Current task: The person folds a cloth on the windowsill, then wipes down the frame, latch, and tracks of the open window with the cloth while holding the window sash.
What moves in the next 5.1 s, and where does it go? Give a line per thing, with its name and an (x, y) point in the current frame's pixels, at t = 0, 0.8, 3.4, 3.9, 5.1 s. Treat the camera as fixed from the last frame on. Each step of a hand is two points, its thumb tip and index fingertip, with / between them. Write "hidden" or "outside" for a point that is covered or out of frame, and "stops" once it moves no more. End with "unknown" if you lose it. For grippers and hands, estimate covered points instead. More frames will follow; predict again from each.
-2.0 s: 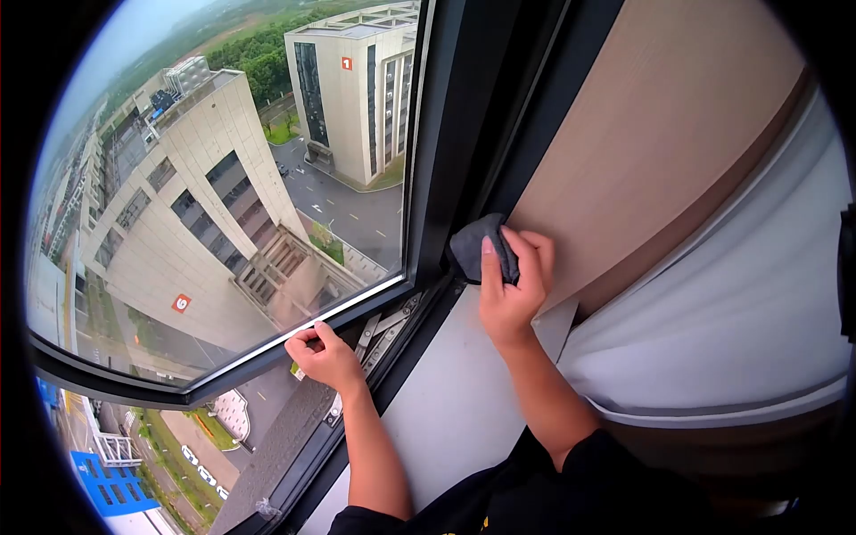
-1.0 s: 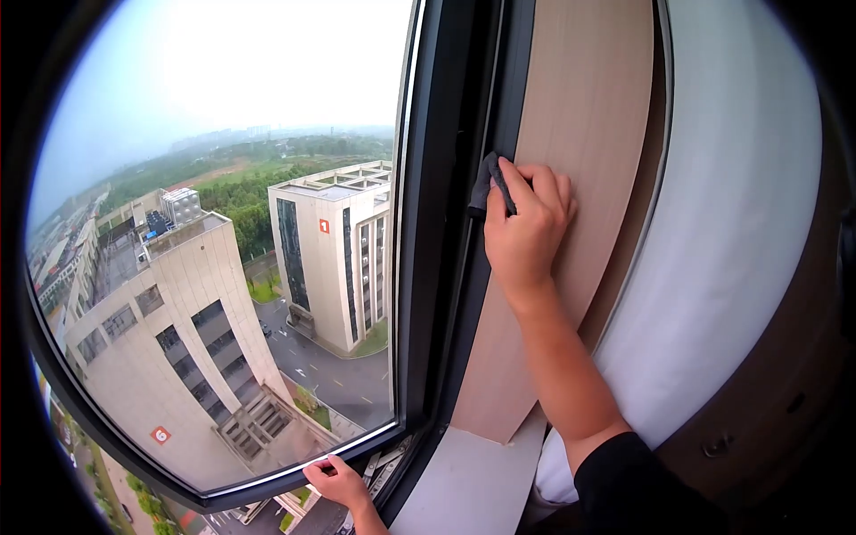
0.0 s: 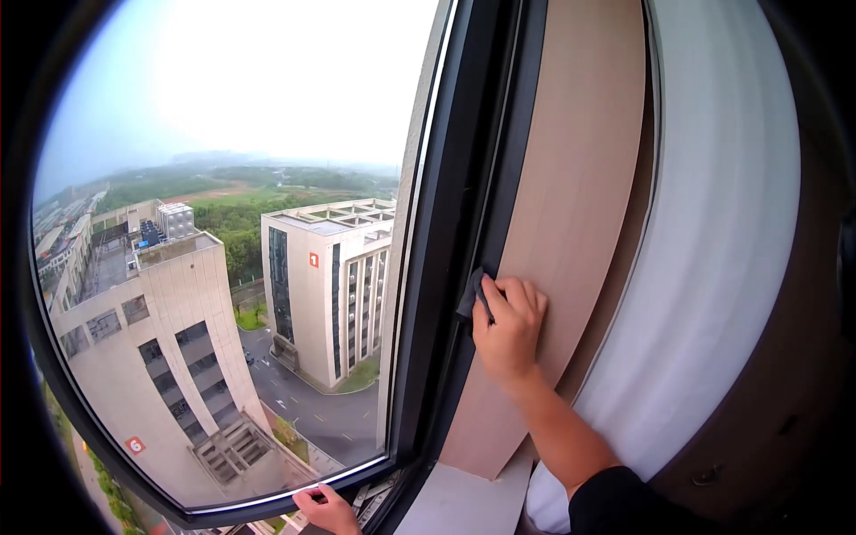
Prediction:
dark grey cloth: (472, 296) (541, 26) outside (533, 29) (458, 73)
left hand: (319, 484)/(317, 491) (310, 501)/(309, 508) (311, 519)/(310, 523) (312, 521)/(312, 526) (336, 501)/(334, 509)
right hand: (481, 297)/(482, 280) (542, 6)/(543, 1) outside (533, 9)/outside (459, 70)/(465, 54)

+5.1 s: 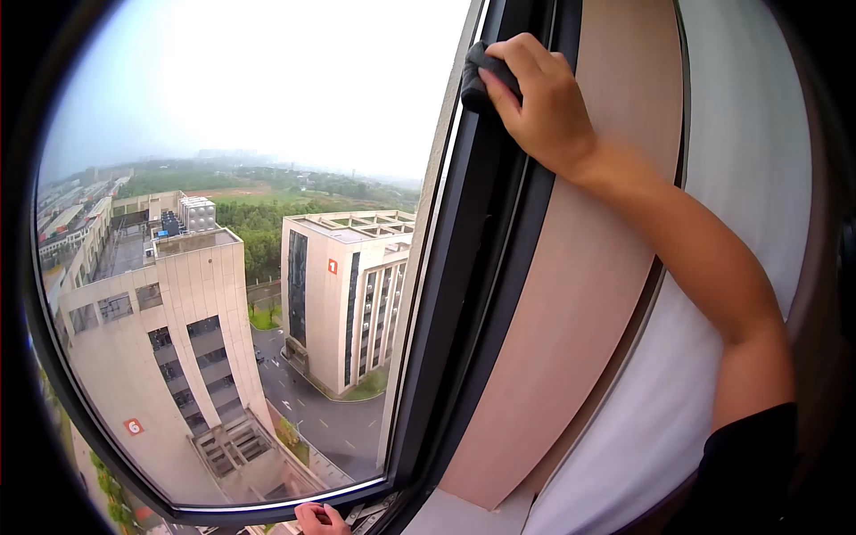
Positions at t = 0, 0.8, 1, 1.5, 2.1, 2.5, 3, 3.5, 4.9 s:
dark grey cloth: (483, 78) (470, 198) (466, 216) (493, 161) (493, 131) (493, 89) (458, 180) (458, 145) (463, 191)
left hand: (327, 505)/(325, 513) (337, 495)/(331, 499) (345, 497)/(337, 496) (370, 495)/(361, 484) (363, 492)/(359, 486) (344, 335)/(347, 302) (380, 31)/outside (381, 30)/outside (320, 120)/(324, 41)
right hand: (484, 74)/(490, 59) (486, 196)/(485, 197) (487, 204)/(487, 207) (503, 158)/(504, 156) (510, 118)/(496, 100) (518, 89)/(507, 72) (465, 176)/(472, 175) (463, 140)/(480, 139) (457, 199)/(488, 184)

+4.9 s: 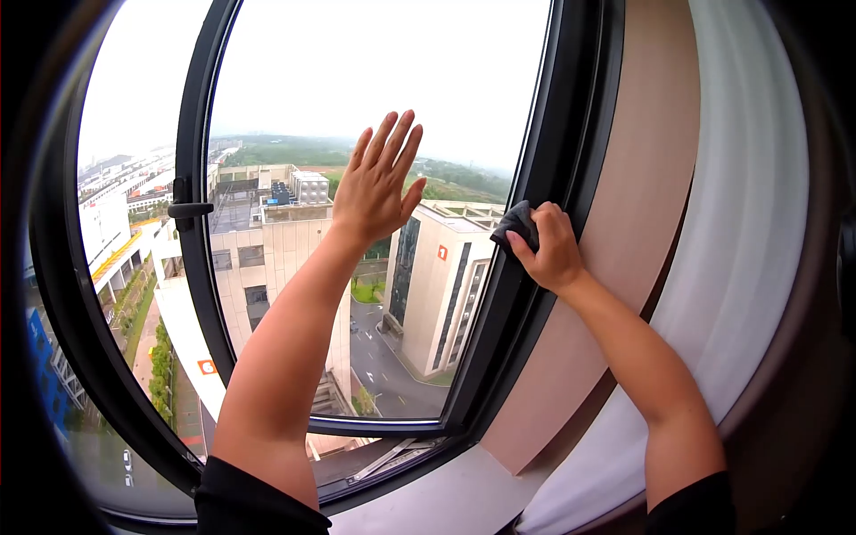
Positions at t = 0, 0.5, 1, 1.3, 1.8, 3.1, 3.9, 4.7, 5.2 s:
dark grey cloth: (515, 227) (509, 131) (480, 221) (473, 195) (466, 242) (525, 156) (467, 240) (500, 185) (526, 149)
right hand: (511, 232)/(532, 224) (506, 130)/(519, 116) (484, 223)/(489, 215) (478, 191)/(480, 185) (481, 240)/(475, 234) (530, 156)/(535, 149) (476, 236)/(479, 236) (506, 182)/(514, 182) (533, 144)/(539, 139)

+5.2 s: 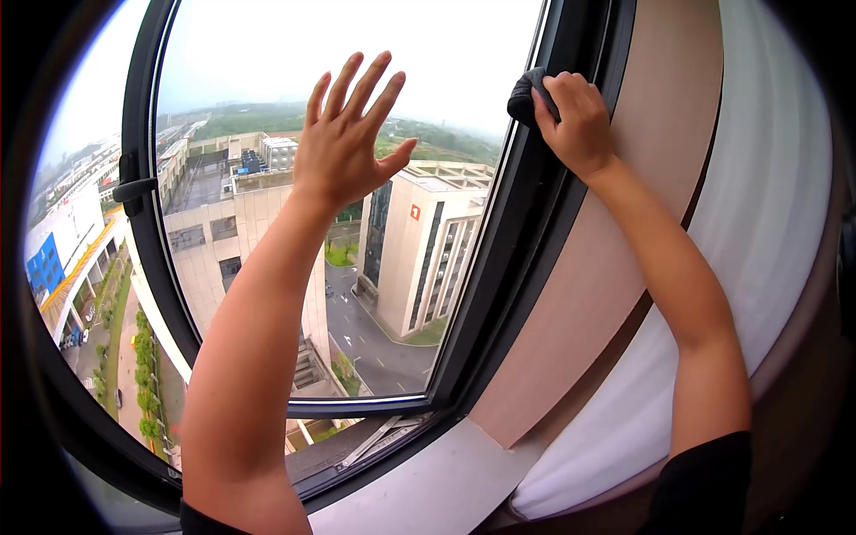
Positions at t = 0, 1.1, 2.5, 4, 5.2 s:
dark grey cloth: (528, 98) outside (567, 35) hidden (531, 71)
right hand: (536, 93)/(545, 87) outside (568, 38)/(582, 16) outside (525, 74)/(563, 42)

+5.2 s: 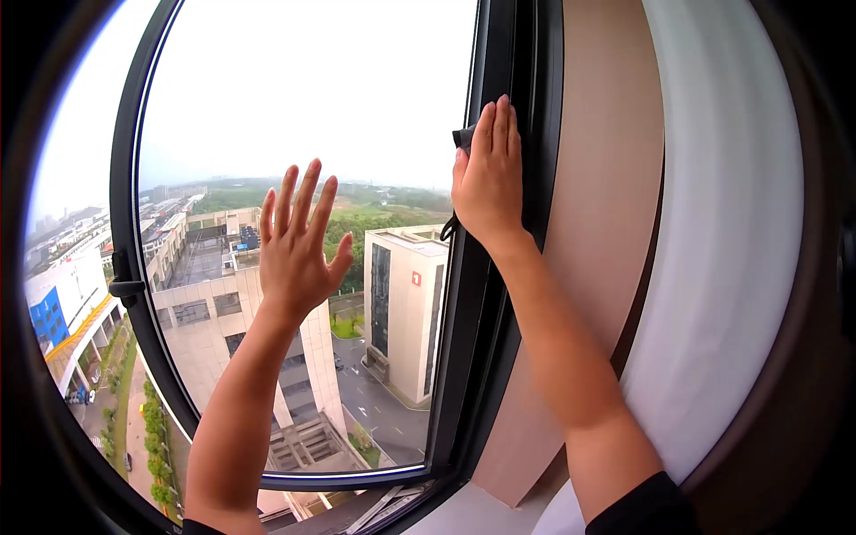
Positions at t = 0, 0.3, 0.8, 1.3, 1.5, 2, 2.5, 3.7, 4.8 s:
dark grey cloth: (465, 142) (477, 50) (446, 380) outside outside outside outside outside (398, 460)
left hand: (339, 234)/(336, 177) (334, 234)/(336, 177) (325, 253)/(332, 212) outside outside outside outside (380, 525)/(375, 534) (398, 514)/(391, 524)
right hand: (460, 146)/(492, 102) (472, 56)/(503, 28) (452, 385)/(468, 353) outside outside outside outside outside (395, 465)/(398, 454)

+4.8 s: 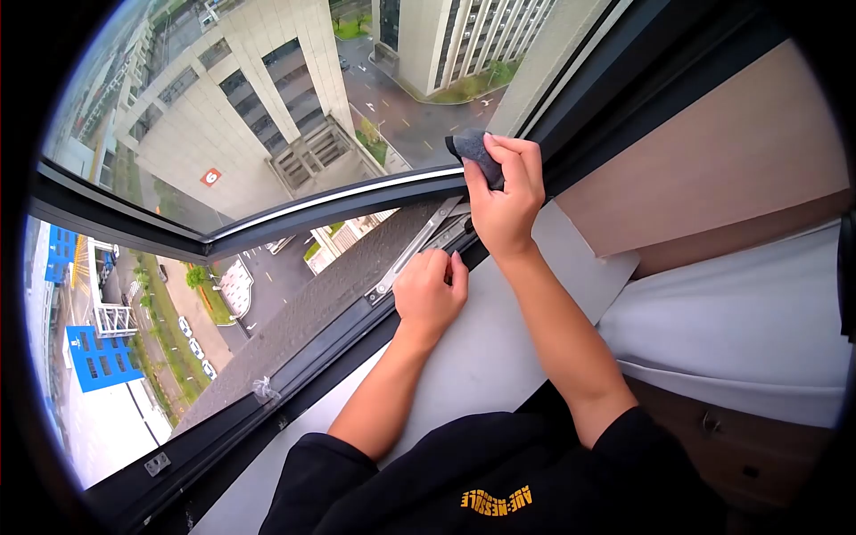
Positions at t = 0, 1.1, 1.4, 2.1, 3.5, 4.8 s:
dark grey cloth: (476, 154) (481, 184) (515, 228) (721, 137) (606, 146) hidden
right hand: (467, 164)/(481, 143) (478, 192)/(488, 173) (508, 232)/(522, 216) (708, 126)/(730, 122) (623, 148)/(624, 132) unknown

